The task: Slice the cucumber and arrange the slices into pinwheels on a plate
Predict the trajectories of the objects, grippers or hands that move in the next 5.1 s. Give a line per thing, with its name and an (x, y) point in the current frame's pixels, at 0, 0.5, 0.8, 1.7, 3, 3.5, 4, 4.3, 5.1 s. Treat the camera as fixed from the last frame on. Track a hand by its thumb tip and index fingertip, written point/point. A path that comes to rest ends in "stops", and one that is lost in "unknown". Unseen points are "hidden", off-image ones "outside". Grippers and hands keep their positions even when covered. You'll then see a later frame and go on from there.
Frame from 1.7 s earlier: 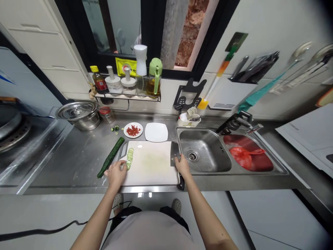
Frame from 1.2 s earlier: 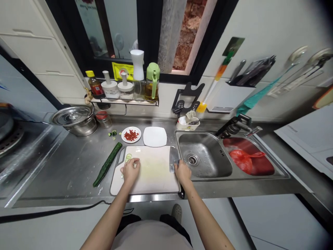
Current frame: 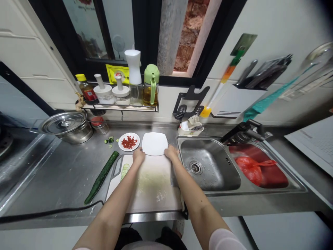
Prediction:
white square plate: (155, 144) (155, 146) (151, 162) (148, 173) stops
thin cucumber slice: (120, 188) (120, 188) (120, 188) (120, 188) (120, 188) (120, 188) (141, 183) (143, 181) (145, 180)
left hand: (143, 154)/(144, 150) (141, 157)/(141, 153) (136, 175)/(136, 169) (132, 188)/(132, 182) (117, 190)/(115, 187) (119, 188)/(117, 188) (139, 183)/(137, 179) (143, 182)/(139, 177) (145, 179)/(143, 182)
right hand: (167, 150)/(167, 148) (169, 153)/(168, 150) (166, 169)/(166, 165) (164, 182)/(164, 178) (168, 181)/(169, 175) (167, 181)/(166, 177) (148, 180)/(146, 178) (146, 180)/(145, 182) (148, 182)/(145, 182)

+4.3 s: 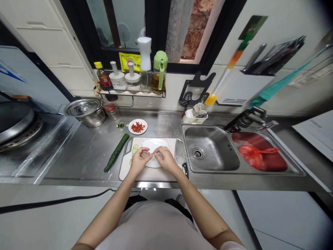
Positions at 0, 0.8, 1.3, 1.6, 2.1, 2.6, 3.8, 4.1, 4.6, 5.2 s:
thin cucumber slice: (152, 154) (154, 153) (155, 151) (155, 146) (155, 144) stops
left hand: (153, 154)/(149, 151) (155, 152)/(152, 156) (156, 149)/(154, 150) (156, 146)/(154, 147) (154, 144)/(153, 145) (153, 143)/(153, 142) (154, 142)/(154, 141) (153, 142)/(153, 140) (144, 144)/(144, 143) (130, 163)/(128, 163)
right hand: (155, 153)/(154, 155) (157, 154)/(154, 154) (157, 151)/(155, 153) (158, 148)/(156, 149) (158, 143)/(157, 144) (158, 144)/(158, 144) (158, 143)/(158, 143) (158, 143)/(158, 143) (166, 144)/(166, 146) (179, 154)/(179, 157)

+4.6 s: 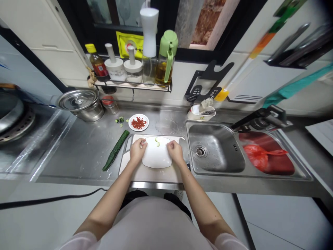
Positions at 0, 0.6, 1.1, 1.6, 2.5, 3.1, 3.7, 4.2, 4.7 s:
thin cucumber slice: hidden (133, 161) (134, 160) (153, 152) (155, 150) (155, 151) (154, 148) (154, 147) (157, 147)
left hand: (145, 144)/(145, 141) (130, 162)/(127, 162) (134, 161)/(132, 161) (151, 152)/(149, 149) (152, 146)/(155, 153) (154, 150)/(154, 151) (156, 151)/(152, 153) (156, 150)/(153, 151) (159, 147)/(154, 141)
right hand: (169, 144)/(168, 146) (182, 156)/(182, 158) (177, 159)/(177, 161) (159, 150)/(158, 148) (159, 149)/(157, 150) (158, 151)/(156, 152) (157, 151)/(156, 153) (158, 150)/(157, 152) (159, 146)/(160, 147)

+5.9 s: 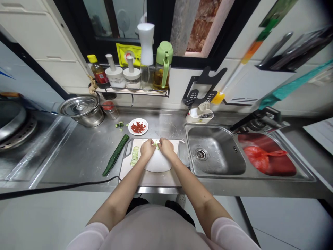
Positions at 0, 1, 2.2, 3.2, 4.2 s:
left hand: (154, 146)/(153, 144) (156, 145)/(154, 144) (156, 145)/(154, 144) (156, 145)/(154, 144) (133, 161)/(132, 160)
right hand: (160, 143)/(160, 142) (160, 147)/(161, 147) (162, 145)/(163, 145) (162, 144)/(164, 145) (167, 158)/(166, 161)

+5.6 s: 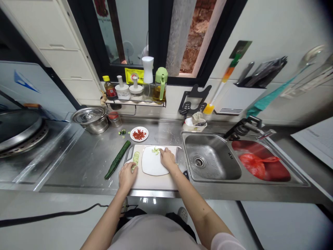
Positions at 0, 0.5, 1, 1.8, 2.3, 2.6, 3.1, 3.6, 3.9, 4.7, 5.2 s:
thin cucumber slice: (134, 167) (134, 167) (133, 167) (154, 157) (156, 153) (156, 151) (158, 152) (162, 158) stops
left hand: (136, 167)/(135, 165) (133, 169)/(130, 168) (133, 168)/(132, 167) (154, 158)/(151, 157) (156, 152)/(155, 156) (157, 153)/(155, 156) (159, 153)/(156, 155) (164, 158)/(162, 159) (163, 160)/(162, 161) (163, 159)/(163, 159) (163, 158)/(162, 157)
right hand: (162, 154)/(160, 149) (168, 165)/(165, 161) (165, 171)/(163, 167) (156, 156)/(155, 158) (159, 154)/(156, 155) (159, 154)/(157, 154) (161, 154)/(160, 156) (166, 159)/(164, 161) (167, 161)/(165, 162) (167, 164)/(165, 161) (167, 164)/(166, 161)

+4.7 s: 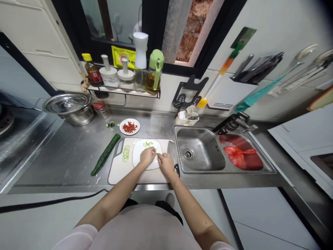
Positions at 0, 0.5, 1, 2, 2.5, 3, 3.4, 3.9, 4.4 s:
left hand: (155, 152)/(155, 152) (155, 152)/(154, 150) (154, 152)/(154, 150) (155, 152)/(155, 151) (155, 152)/(155, 151) (155, 153)/(155, 151) (155, 154)/(155, 151) (126, 162)/(125, 161) (125, 161)/(122, 160)
right hand: (159, 158)/(157, 155) (159, 158)/(158, 155) (159, 157)/(158, 154) (159, 157)/(158, 155) (159, 157)/(158, 155) (159, 157)/(158, 156) (161, 156)/(159, 153) (150, 163)/(148, 162) (155, 164)/(152, 162)

